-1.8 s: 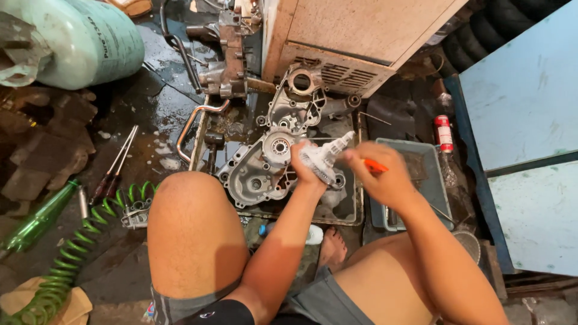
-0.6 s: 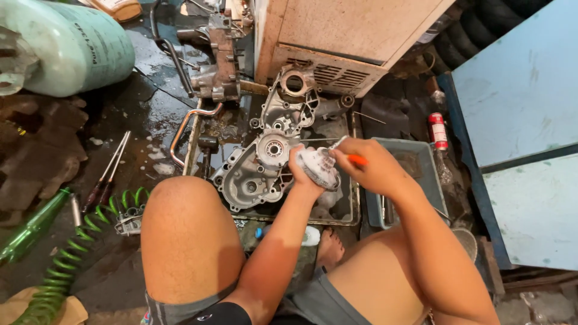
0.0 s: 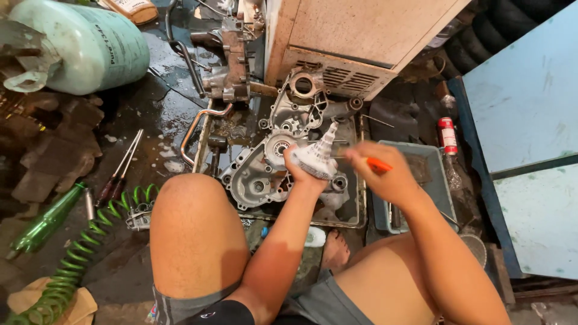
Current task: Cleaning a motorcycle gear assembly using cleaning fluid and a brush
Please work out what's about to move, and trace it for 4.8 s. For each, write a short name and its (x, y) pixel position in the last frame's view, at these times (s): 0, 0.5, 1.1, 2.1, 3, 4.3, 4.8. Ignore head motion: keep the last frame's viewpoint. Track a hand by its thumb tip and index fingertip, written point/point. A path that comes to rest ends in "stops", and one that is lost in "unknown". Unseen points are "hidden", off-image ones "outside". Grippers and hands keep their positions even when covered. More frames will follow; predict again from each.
metal gear shaft assembly: (317, 156) (316, 157) (315, 156) (314, 156) (322, 164) (334, 166) (327, 163)
orange-handled paintbrush: (367, 161) (365, 162) (368, 156) (379, 151) (361, 144) (360, 155) (388, 147)
left hand: (289, 141)/(306, 143) (288, 139)/(307, 140) (289, 137)/(310, 138) (293, 136)/(315, 138) (298, 140)/(315, 145) (299, 147)/(328, 132) (303, 143)/(315, 148)
right hand: (352, 158)/(347, 164) (349, 157)/(345, 167) (357, 151)/(347, 154) (371, 141)/(353, 148) (349, 141)/(359, 161) (351, 148)/(365, 160) (371, 134)/(377, 146)

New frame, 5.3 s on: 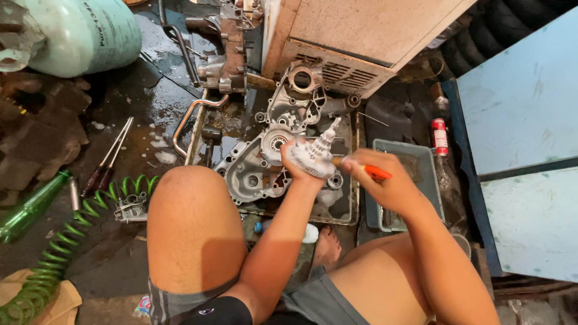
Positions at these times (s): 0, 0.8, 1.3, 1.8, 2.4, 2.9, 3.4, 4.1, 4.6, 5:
orange-handled paintbrush: (363, 168) (376, 149) (378, 153) (380, 151) (365, 166) (361, 165) (357, 170) (364, 160) (364, 162) (366, 169)
right hand: (348, 164)/(342, 170) (372, 143)/(360, 152) (368, 148)/(361, 150) (366, 145)/(360, 149) (349, 161)/(344, 173) (347, 158)/(341, 173) (342, 165)/(341, 167) (351, 153)/(349, 156) (352, 156)/(348, 156) (354, 164)/(346, 171)

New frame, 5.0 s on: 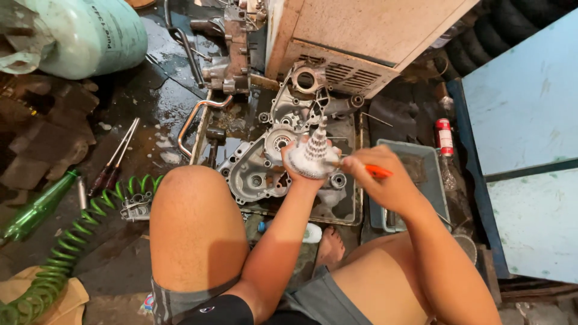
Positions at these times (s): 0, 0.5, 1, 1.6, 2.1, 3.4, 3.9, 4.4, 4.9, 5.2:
metal gear shaft assembly: (313, 154) (313, 154) (315, 154) (314, 154) (313, 155) (340, 163) (341, 166) (336, 163) (318, 152) (318, 154)
orange-handled paintbrush: (364, 168) (372, 160) (374, 159) (371, 163) (367, 163) (370, 141) (370, 155) (400, 136) (373, 159) (371, 165)
left hand: (289, 141)/(301, 143) (289, 141)/(302, 143) (291, 140)/(304, 142) (293, 139)/(306, 139) (294, 138)/(306, 138) (309, 134)/(349, 139) (307, 146)/(337, 133) (307, 138)/(333, 146) (296, 128)/(324, 136) (294, 127)/(323, 136)
right hand: (352, 162)/(344, 170) (359, 155)/(355, 173) (358, 149)/(347, 164) (357, 156)/(350, 171) (356, 156)/(351, 172) (362, 135)/(370, 151) (361, 145)/(373, 157) (388, 119)/(384, 139) (364, 158)/(359, 154) (360, 160)/(356, 160)

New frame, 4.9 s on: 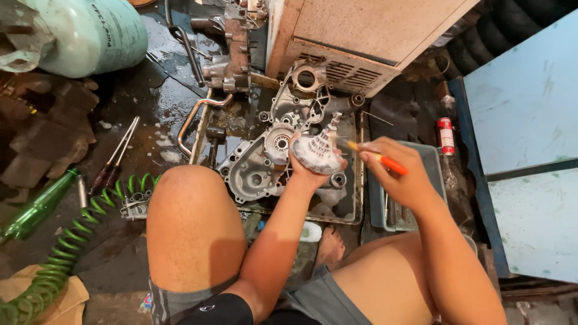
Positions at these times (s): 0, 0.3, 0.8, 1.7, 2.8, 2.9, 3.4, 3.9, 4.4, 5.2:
metal gear shaft assembly: (318, 150) (318, 152) (317, 149) (246, 107) (231, 110) (234, 110) (236, 109) (238, 113) (246, 115) (250, 120)
orange-handled paintbrush: (372, 156) (370, 162) (378, 157) (321, 115) (307, 126) (314, 116) (320, 109) (328, 104) (324, 117) (326, 126)
left hand: (296, 126)/(324, 134) (294, 125)/(323, 134) (295, 117)/(326, 128) (210, 72)/(240, 81) (190, 77)/(238, 80) (192, 86)/(233, 89) (193, 81)/(236, 87) (194, 83)/(228, 99) (209, 88)/(232, 103) (214, 90)/(244, 99)
right hand: (363, 155)/(358, 151) (359, 157)/(355, 157) (365, 151)/(357, 155) (307, 110)/(297, 106) (295, 119)/(281, 133) (300, 111)/(292, 118) (307, 102)/(296, 108) (319, 90)/(302, 103) (311, 109)/(306, 115) (307, 119)/(298, 128)

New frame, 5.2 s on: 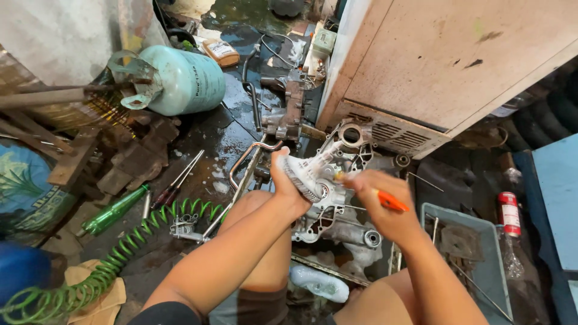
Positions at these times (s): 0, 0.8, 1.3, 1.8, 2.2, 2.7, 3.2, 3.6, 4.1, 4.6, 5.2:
metal gear shaft assembly: (306, 173) (293, 228) (312, 243) (308, 239) (300, 218) (233, 175) (117, 173) (140, 156) (210, 103) (252, 104) (247, 104)
orange-handled paintbrush: (369, 190) (401, 229) (411, 267) (411, 257) (380, 211) (236, 149) (145, 165) (164, 151) (230, 98) (269, 110) (264, 106)
metal air blow gun: (192, 236) (192, 236) (192, 236) (192, 236) (192, 236) (192, 236) (178, 233) (190, 226) (269, 180) (274, 173) (282, 180)
green coiled air hose: (121, 252) (121, 252) (121, 252) (121, 252) (121, 252) (121, 252) (121, 252) (187, 216) outside hidden outside
left hand: (283, 147)/(305, 156) (285, 195)/(299, 215) (308, 211)/(318, 231) (306, 207)/(317, 227) (294, 184)/(315, 201) (205, 153)/(243, 144) (67, 161)/(113, 149) (96, 142)/(134, 141) (172, 88)/(203, 83) (224, 81)/(245, 90) (221, 87)/(235, 95)
right hand: (354, 182)/(345, 188) (405, 225)/(387, 223) (414, 259)/(395, 262) (409, 251)/(395, 250) (392, 207)/(379, 203) (267, 163)/(261, 153) (178, 238)/(182, 220) (192, 233)/(192, 213) (260, 183)/(257, 182) (266, 166)/(261, 188) (278, 174)/(267, 185)

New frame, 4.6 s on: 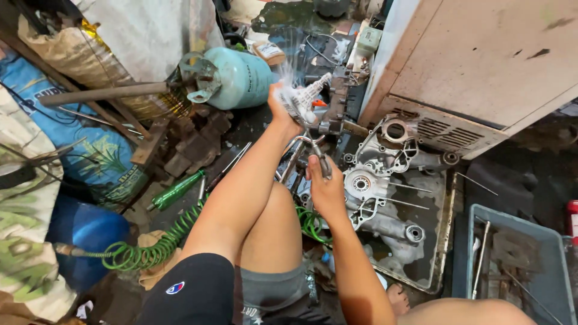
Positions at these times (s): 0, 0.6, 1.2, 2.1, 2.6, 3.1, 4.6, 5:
metal gear shaft assembly: (301, 97) (295, 98) (297, 100) (301, 103) (290, 97) (288, 96) (304, 102) (305, 103)
orange-handled paintbrush: (317, 103) (311, 100) (313, 100) (320, 105) (307, 96) (306, 94) (323, 99) (324, 102)
metal air blow gun: (322, 161) (328, 168) (325, 161) (326, 140) (320, 156) (324, 160) (328, 175) (328, 172)
green coiled air hose: (167, 244) (165, 246) (169, 246) (164, 249) (166, 246) (167, 248) (170, 259) (168, 259)
left hand: (277, 76)/(295, 84) (273, 82)/(285, 90) (272, 84)/(287, 87) (276, 83)/(294, 89) (266, 83)/(280, 90) (263, 80)/(281, 86) (277, 85)/(298, 82) (278, 88)/(289, 85)
right hand: (314, 154)/(308, 174) (324, 163)/(313, 173) (321, 156)/(312, 177) (319, 132)/(310, 147) (311, 151)/(306, 166) (317, 154)/(309, 166) (317, 172)/(306, 185) (317, 167)/(308, 182)

